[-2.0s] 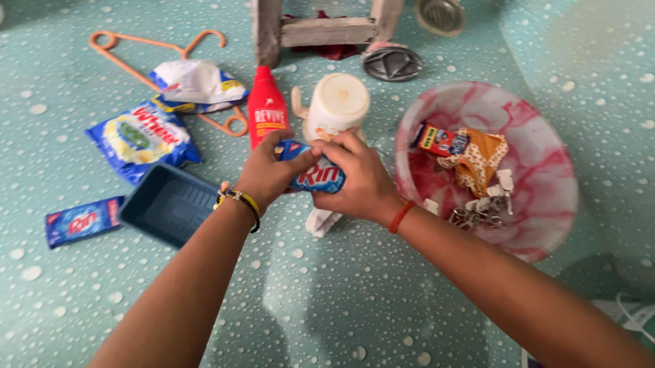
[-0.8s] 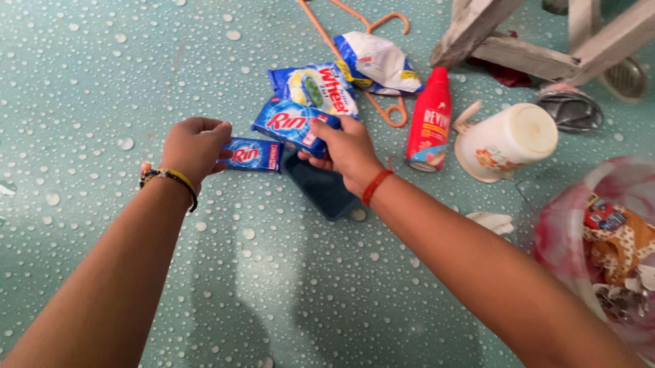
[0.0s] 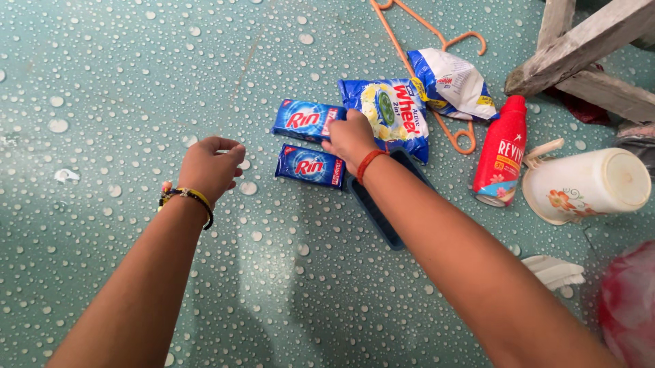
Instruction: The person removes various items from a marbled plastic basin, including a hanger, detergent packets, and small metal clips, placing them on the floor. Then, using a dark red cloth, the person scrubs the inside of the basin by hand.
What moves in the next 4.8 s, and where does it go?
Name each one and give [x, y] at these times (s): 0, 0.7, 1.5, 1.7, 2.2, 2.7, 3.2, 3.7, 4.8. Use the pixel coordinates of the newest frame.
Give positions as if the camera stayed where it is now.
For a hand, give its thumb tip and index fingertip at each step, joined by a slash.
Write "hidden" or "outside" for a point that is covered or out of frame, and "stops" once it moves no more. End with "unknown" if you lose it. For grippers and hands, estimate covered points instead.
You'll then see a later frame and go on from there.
blue Rin soap bar: [309, 121] [282, 117] stops
red, blue and white soap packet: outside outside outside outside outside outside [640, 312] [642, 318] [527, 226]
left hand: [243, 149]/[241, 151] [355, 159]/[346, 157] [601, 251]/[579, 239] [613, 267]/[595, 255] [598, 260]/[581, 249] [570, 241]/[551, 231] [560, 239]/[543, 229] [557, 241]/[538, 229] [534, 206]/[484, 192]
right hand: [328, 123]/[329, 119] [477, 156]/[464, 153] outside outside outside [653, 297]/outside [639, 313]/outside [641, 343]/outside [541, 267]/[551, 224]

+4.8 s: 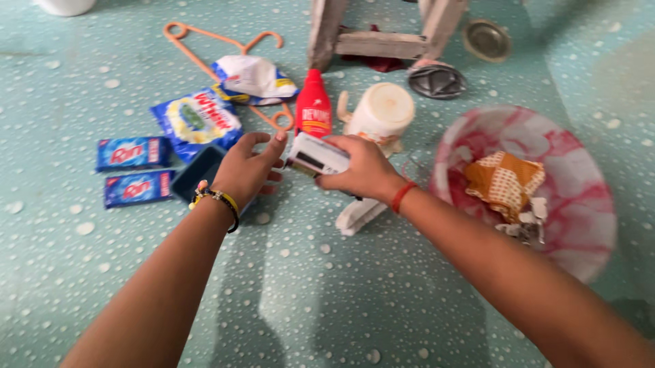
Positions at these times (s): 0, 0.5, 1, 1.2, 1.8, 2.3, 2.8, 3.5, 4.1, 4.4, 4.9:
red, blue and white soap packet: [319, 157] [218, 178] [270, 138] [272, 135] [270, 144] stops
white plastic clip: [457, 223] [457, 223] [457, 223] [457, 223] [457, 223] [457, 223] [457, 223] [458, 229] [368, 184] [325, 200] hidden
left hand: [285, 138]/[272, 143] [193, 171]/[190, 173] [180, 186]/[168, 171] [177, 181]/[166, 168] [201, 169]/[190, 161] [296, 167]/[284, 155] [396, 181]/[384, 169] [390, 184]/[378, 173] [300, 184]/[289, 176] [281, 195]/[272, 185] [326, 190]/[316, 179]
right hand: [320, 182]/[322, 148] [236, 166]/[238, 164] [272, 136]/[274, 142] [270, 135]/[277, 140] [277, 157]/[278, 155] [425, 151]/[421, 146] [502, 226]/[495, 220] [460, 229]/[457, 222] [369, 186]/[366, 176] [328, 203]/[327, 191] [468, 184]/[465, 175]

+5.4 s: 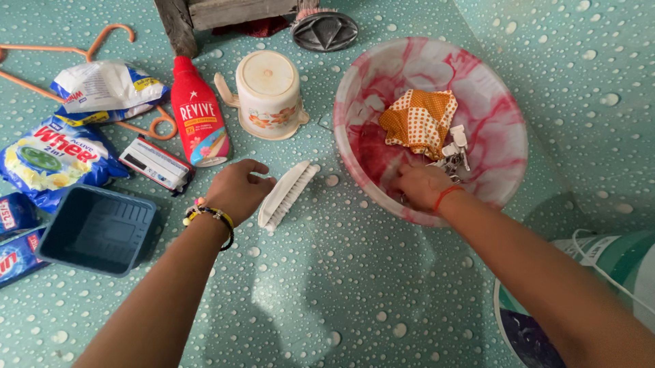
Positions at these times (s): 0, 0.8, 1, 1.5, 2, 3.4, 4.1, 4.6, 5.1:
metal clip: [401, 192] [358, 113] [278, 164] [220, 210] [237, 209] stops
metal clip: hidden hidden hidden hidden hidden [403, 160] [241, 219] [223, 247] [223, 247]
left hand: [274, 183]/[263, 173] [238, 182]/[228, 172] [192, 204]/[181, 194] [138, 244]/[129, 237] [174, 229]/[177, 216] [216, 203]/[215, 195] [182, 217]/[177, 217] [211, 184]/[207, 188] [325, 134]/[316, 134]
right hand: [405, 197]/[393, 194] [345, 126]/[354, 121] [268, 172]/[276, 145] [203, 209]/[208, 195] [350, 139]/[343, 134] [394, 168]/[394, 160] [241, 206]/[237, 200] [270, 167]/[265, 166] [436, 163]/[433, 161]

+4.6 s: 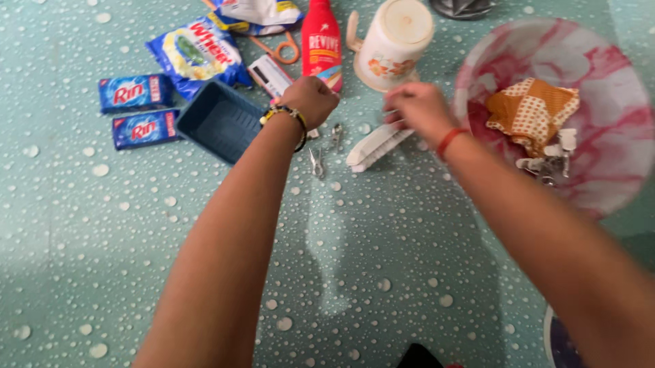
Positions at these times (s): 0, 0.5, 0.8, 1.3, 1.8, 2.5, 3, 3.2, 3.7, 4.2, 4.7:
metal clip: hidden [511, 180] [511, 180] [503, 184] [454, 103] hidden hidden hidden hidden hidden [295, 168]
metal clip: hidden hidden hidden hidden hidden hidden hidden hidden [503, 181] [473, 97] hidden
left hand: [338, 97]/[328, 102] [460, 84]/[448, 83] [464, 98]/[455, 96] [443, 102]/[434, 100] [438, 100]/[418, 89] [302, 135]/[304, 118] [407, 122]/[402, 113] [411, 120]/[408, 112] [409, 116]/[409, 108] [452, 99]/[429, 78] [307, 127]/[303, 108]
right hand: [392, 100]/[387, 98] [544, 155]/[539, 153] [516, 195]/[513, 171] [498, 192]/[499, 186] [461, 92]/[459, 91] [439, 102]/[435, 99] [533, 171]/[529, 165] [529, 183]/[529, 176] [509, 196]/[512, 187] [469, 118]/[465, 98] [371, 133]/[370, 119]

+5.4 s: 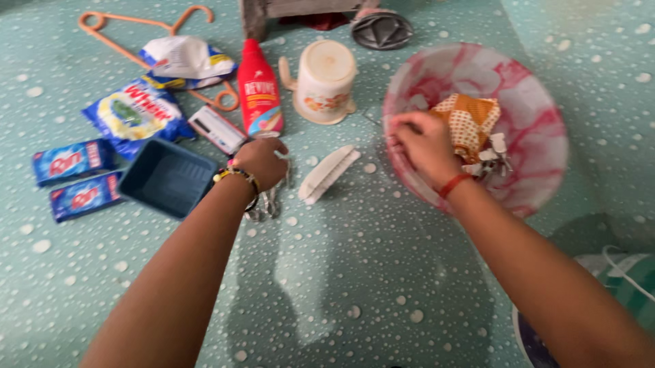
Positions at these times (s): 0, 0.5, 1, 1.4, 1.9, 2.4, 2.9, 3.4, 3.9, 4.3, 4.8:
white plastic clip: [472, 169] [467, 170] [453, 157] [438, 144] [317, 157] [238, 193] hidden hidden hidden hidden hidden
metal clip: hidden hidden hidden [452, 192] [452, 192] [452, 192] [452, 192] [450, 188] [438, 120] [294, 164] [269, 186]
left hand: [283, 163]/[283, 152] [371, 147]/[367, 138] [366, 148]/[362, 140] [355, 150]/[352, 141] [309, 161]/[307, 153] [227, 199]/[226, 193] [302, 168]/[300, 159] [354, 140]/[349, 132] [349, 142]/[337, 132] [297, 161]/[290, 163] [269, 175]/[257, 166]
right hand: [397, 128]/[390, 126] [460, 177]/[459, 169] [464, 190]/[465, 183] [444, 130]/[447, 131] [330, 141]/[325, 139] [329, 158]/[326, 157] [441, 135]/[436, 138] [448, 199]/[447, 185] [428, 131]/[425, 132] [313, 176]/[314, 156] [358, 158]/[355, 156]

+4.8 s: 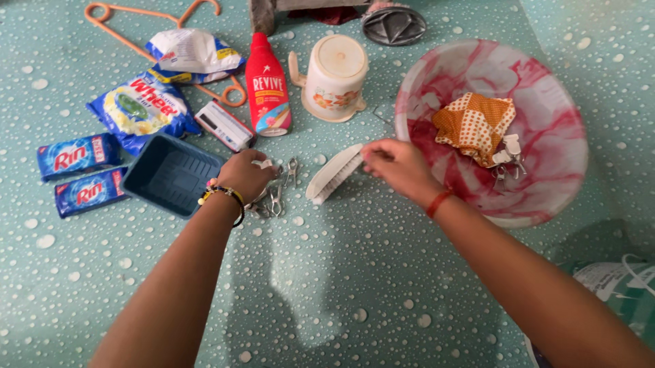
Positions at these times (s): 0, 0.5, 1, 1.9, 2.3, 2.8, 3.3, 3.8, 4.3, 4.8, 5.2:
metal clip: [500, 173] [489, 165] [436, 164] [299, 162] [241, 182] hidden hidden hidden hidden hidden hidden
metal clip: [520, 168] [520, 168] [520, 168] [520, 168] [520, 168] [520, 168] [520, 168] [520, 168] [520, 168] [424, 148] [436, 185]
left hand: [275, 171]/[263, 161] [354, 140]/[341, 131] [351, 143]/[340, 137] [295, 170]/[287, 169] [248, 189]/[237, 173] [329, 146]/[324, 136] [334, 143]/[327, 134] [327, 147]/[319, 138] [331, 150]/[324, 140] [322, 153]/[315, 143] [315, 160]/[307, 150]
right hand: [368, 156]/[364, 153] [486, 168]/[483, 165] [478, 197]/[479, 182] [330, 160]/[327, 146] [379, 156]/[375, 150] [485, 183]/[489, 165] [470, 195]/[477, 193] [485, 204]/[490, 175] [479, 169]/[475, 162] [426, 170]/[410, 153] [439, 195]/[440, 191]

